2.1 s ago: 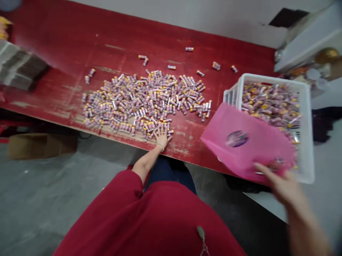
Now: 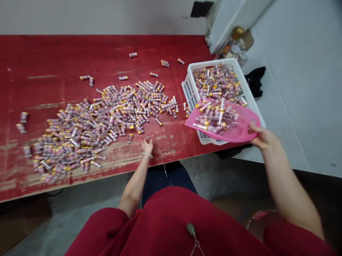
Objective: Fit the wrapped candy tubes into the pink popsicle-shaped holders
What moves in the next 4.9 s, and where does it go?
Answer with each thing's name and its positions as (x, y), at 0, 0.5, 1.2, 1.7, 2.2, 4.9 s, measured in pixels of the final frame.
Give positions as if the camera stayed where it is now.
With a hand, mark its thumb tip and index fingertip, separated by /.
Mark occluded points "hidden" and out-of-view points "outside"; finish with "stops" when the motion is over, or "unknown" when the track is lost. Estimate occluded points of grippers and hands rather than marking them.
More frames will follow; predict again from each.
pink plastic scoop: (224, 122) (205, 131) (180, 142) (144, 135) (141, 130) (262, 100)

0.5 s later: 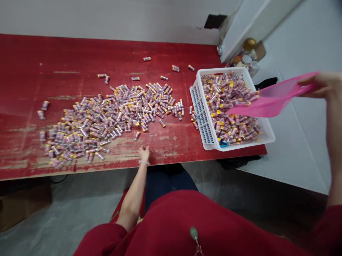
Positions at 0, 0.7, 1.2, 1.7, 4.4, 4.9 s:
pink plastic scoop: (209, 135) (183, 143) (148, 133) (146, 128) (270, 106) (185, 142)

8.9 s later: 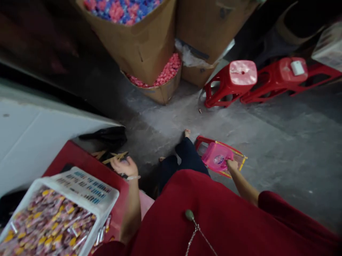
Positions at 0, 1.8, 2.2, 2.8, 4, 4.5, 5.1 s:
pink plastic scoop: (219, 158) (171, 197) (142, 199) (131, 223) outside outside outside
yellow-capped candy tube: (200, 111) (196, 240) outside hidden hidden hidden hidden
left hand: (129, 157)/(115, 157) (191, 230)/(193, 222) (70, 250)/(78, 251) unknown
right hand: (226, 154)/(226, 155) (163, 190)/(161, 188) (136, 194)/(136, 189) (134, 218)/(136, 208) outside outside outside

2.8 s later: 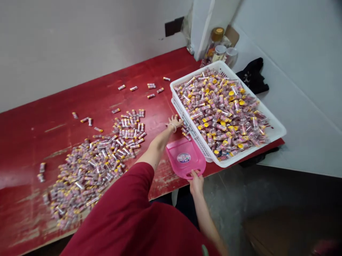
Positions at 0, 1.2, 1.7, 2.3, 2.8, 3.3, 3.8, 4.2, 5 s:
pink plastic scoop: (185, 158) (242, 90) (213, 12) (168, 63) (137, 96) (117, 78) (148, 82) (137, 110) (146, 130)
right hand: (192, 170)/(194, 170) (283, 65)/(273, 74) (220, 1)/(230, 4) (162, 62)/(164, 62) (137, 103)/(136, 103) (118, 87)/(119, 87) (143, 73)/(146, 72) (137, 101)/(137, 100) (155, 124)/(155, 125)

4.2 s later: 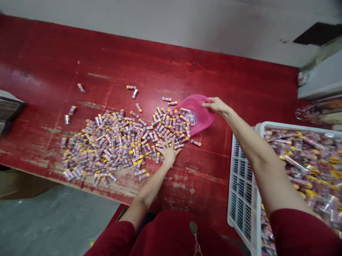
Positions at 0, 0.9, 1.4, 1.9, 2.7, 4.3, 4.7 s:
pink plastic scoop: (193, 114) (188, 144) (268, 185) outside outside hidden hidden
yellow-capped candy tube: (81, 88) (81, 88) (81, 88) (81, 88) (81, 88) (69, 87) (83, 93)
left hand: (180, 149)/(173, 138) (188, 148)/(188, 140) (229, 189)/(228, 173) (184, 187)/(183, 178) (177, 195)/(178, 190) (75, 92)/(71, 88) (92, 100)/(91, 96)
right hand: (201, 106)/(203, 105) (204, 146)/(202, 146) unknown

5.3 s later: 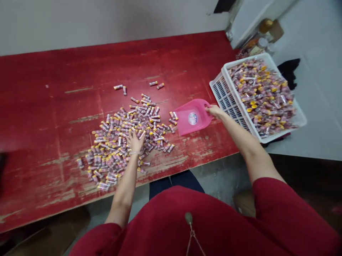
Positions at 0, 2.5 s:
pink plastic scoop: (193, 117) outside
left hand: (144, 135)/(134, 130) (285, 113)/(275, 100)
right hand: (206, 111)/(205, 111) outside

